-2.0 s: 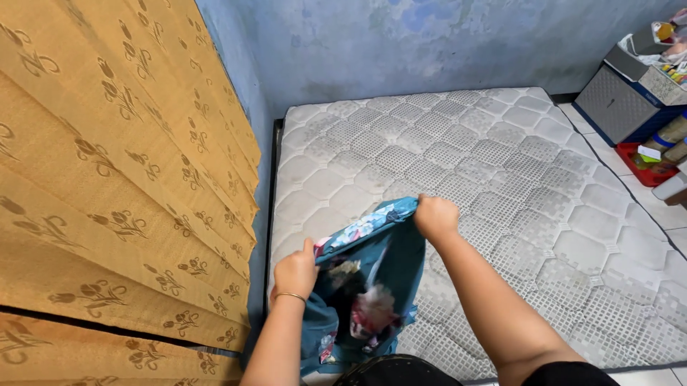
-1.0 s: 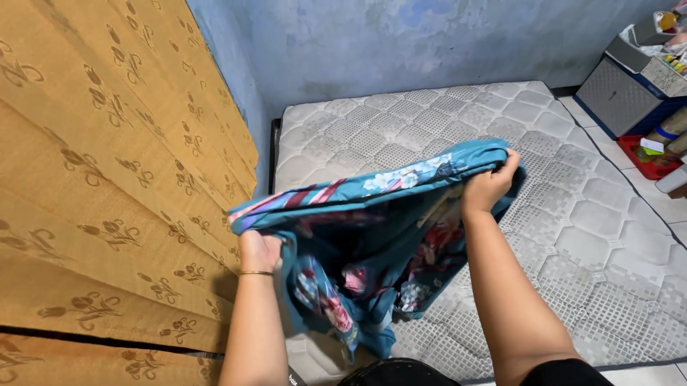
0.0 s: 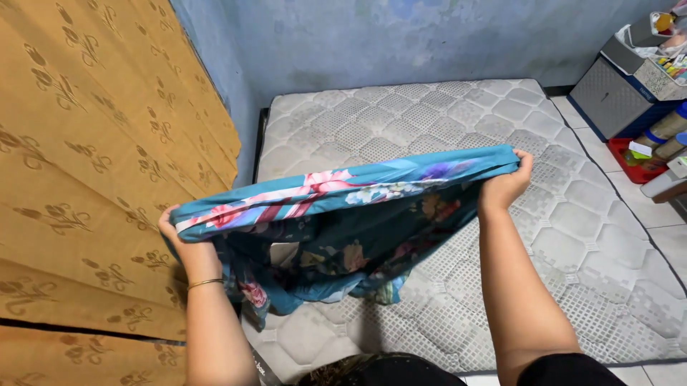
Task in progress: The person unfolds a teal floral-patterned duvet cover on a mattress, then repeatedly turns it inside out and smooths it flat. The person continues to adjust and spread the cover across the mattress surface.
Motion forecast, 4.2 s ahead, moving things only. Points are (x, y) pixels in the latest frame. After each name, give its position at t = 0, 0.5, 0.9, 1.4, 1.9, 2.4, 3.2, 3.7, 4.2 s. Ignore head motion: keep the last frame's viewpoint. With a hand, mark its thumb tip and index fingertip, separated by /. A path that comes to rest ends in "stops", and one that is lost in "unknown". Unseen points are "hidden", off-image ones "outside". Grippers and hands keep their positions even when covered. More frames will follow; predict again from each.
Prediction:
teal floral duvet cover: (338, 223) (341, 271) (320, 278) (313, 265) (409, 258) (388, 292) (360, 292) (439, 279) (468, 295)
left hand: (205, 213)/(182, 207) (349, 266)/(322, 216) (322, 235)/(327, 223) (270, 222)/(271, 216) (363, 235)/(360, 225) (452, 269)/(448, 246) (421, 266)/(418, 262) (521, 286)/(511, 273) (553, 295)/(551, 297)
right hand: (509, 158)/(508, 154) (368, 223)/(367, 219) (359, 266)/(365, 236) (432, 246)/(436, 237) (589, 170)/(600, 153) (464, 258)/(453, 252) (473, 260)/(471, 255) (597, 218)/(598, 221) (655, 261)/(652, 264)

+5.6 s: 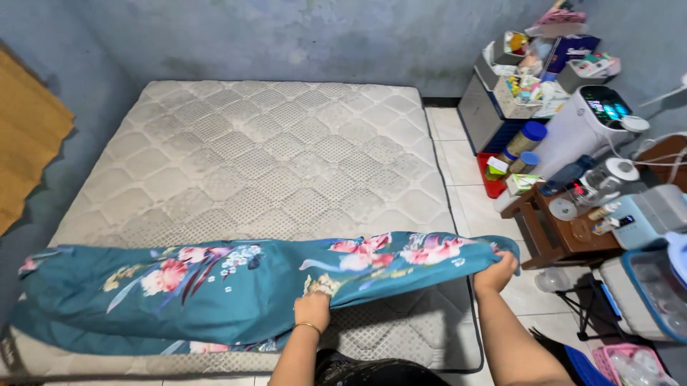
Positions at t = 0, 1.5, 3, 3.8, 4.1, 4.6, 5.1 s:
teal floral duvet cover: (263, 287) (191, 301) (182, 308) (210, 298) (217, 297) (226, 309) (218, 314)
left hand: (318, 305)/(327, 305) (251, 298)/(239, 294) (220, 276)/(220, 283) (138, 332)/(143, 315) (131, 348)/(132, 333) (224, 300)/(203, 292) (128, 346)/(129, 336)
right hand: (491, 256)/(495, 255) (325, 260)/(316, 269) (313, 309)/(313, 273) (413, 219)/(408, 216) (447, 211)/(440, 212) (375, 237)/(378, 233) (383, 264)/(390, 263)

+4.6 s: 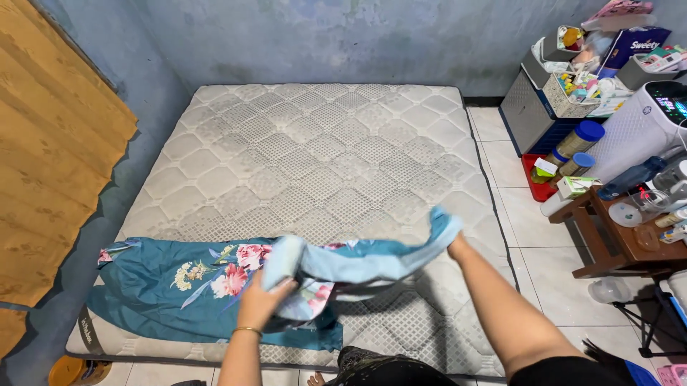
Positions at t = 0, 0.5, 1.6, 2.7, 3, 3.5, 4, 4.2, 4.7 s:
teal floral duvet cover: (290, 295) (280, 299) (276, 289) (281, 297) (328, 293) (271, 292) (277, 301) (268, 302) (310, 291)
left hand: (295, 285)/(272, 277) (204, 323)/(203, 314) (319, 315)/(312, 304) (384, 275)/(366, 227) (336, 266)/(331, 266) (376, 276)/(366, 254) (329, 267)/(336, 256) (344, 261)/(346, 257) (291, 252)/(293, 244)
right hand: (428, 233)/(432, 230) (436, 261)/(442, 260) (389, 220)/(387, 216) (386, 231)/(386, 214) (463, 187)/(462, 173) (379, 257)/(377, 242) (371, 238)/(378, 217) (358, 277)/(355, 261) (393, 228)/(397, 192)

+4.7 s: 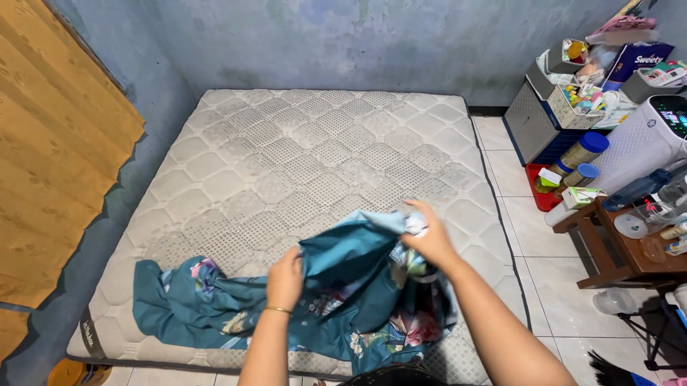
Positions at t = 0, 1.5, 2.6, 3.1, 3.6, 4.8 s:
teal floral duvet cover: (317, 300) (344, 295) (346, 302) (296, 292) (284, 297) (298, 297)
left hand: (297, 260)/(299, 252) (247, 288)/(254, 291) (223, 292)/(223, 296) (155, 249)/(162, 242) (227, 263)/(203, 239) (362, 263)/(355, 240)
right hand: (401, 238)/(404, 201) (453, 203)/(459, 205) (429, 212)/(435, 212) (372, 232)/(387, 210) (364, 239)/(382, 214) (429, 250)/(422, 235)

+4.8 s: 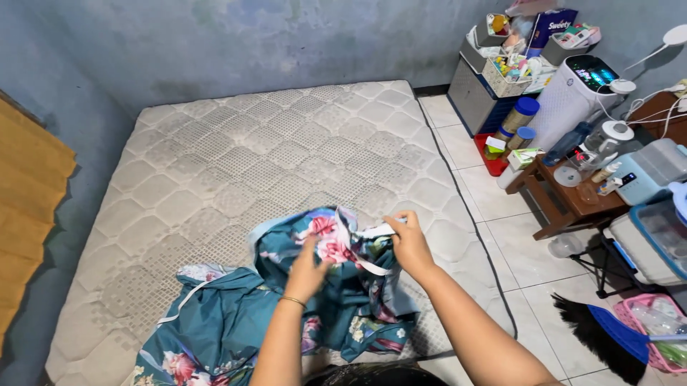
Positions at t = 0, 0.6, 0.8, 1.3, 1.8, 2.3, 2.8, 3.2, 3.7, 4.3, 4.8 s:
teal floral duvet cover: (274, 306) (316, 302) (329, 290) (331, 279) (355, 273) (385, 279) (370, 270) (375, 266) (394, 248) (387, 256) (376, 262)
left hand: (333, 259)/(321, 237) (402, 250)/(397, 249) (416, 246)/(410, 239) (405, 234)/(395, 221) (422, 238)/(426, 241) (446, 236)/(449, 247) (437, 226)/(442, 228) (466, 229)/(463, 208) (435, 209)/(436, 215) (429, 200)/(410, 200) (460, 194)/(465, 204)
right hand: (394, 233)/(385, 220) (436, 241)/(430, 221) (449, 237)/(449, 220) (453, 220)/(448, 226) (482, 210)/(481, 210) (515, 207)/(511, 204) (498, 205)/(494, 201) (480, 217)/(476, 213) (506, 182)/(506, 182) (485, 159)/(480, 160) (445, 206)/(441, 212)

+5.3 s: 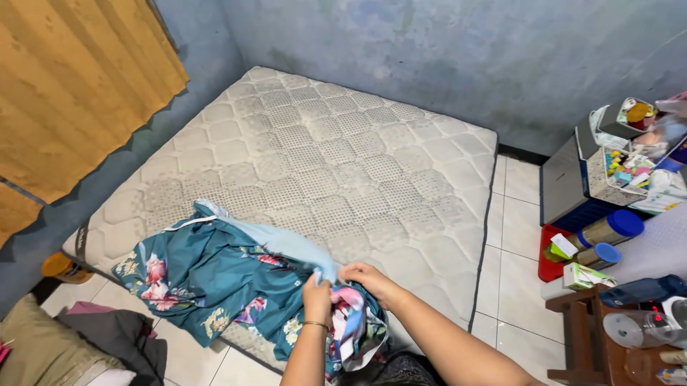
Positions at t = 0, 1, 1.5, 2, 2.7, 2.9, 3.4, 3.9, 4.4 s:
teal floral duvet cover: (242, 287) (239, 298) (181, 272) (166, 262) (164, 245) (169, 242) (171, 238) (138, 233) (179, 225)
left hand: (327, 283)/(331, 278) (293, 310)/(280, 309) (218, 247)/(237, 277) (229, 268)/(184, 238) (190, 231)/(194, 212) (192, 241)/(186, 234) (168, 194)/(175, 193) (152, 196)/(139, 193) (157, 204)/(158, 199)
right hand: (341, 276)/(339, 276) (318, 299)/(330, 309) (247, 244)/(244, 253) (210, 211)/(200, 218) (158, 205)/(151, 202) (167, 189)/(165, 188) (180, 209)/(194, 177) (147, 187)/(149, 180) (218, 147)/(216, 149)

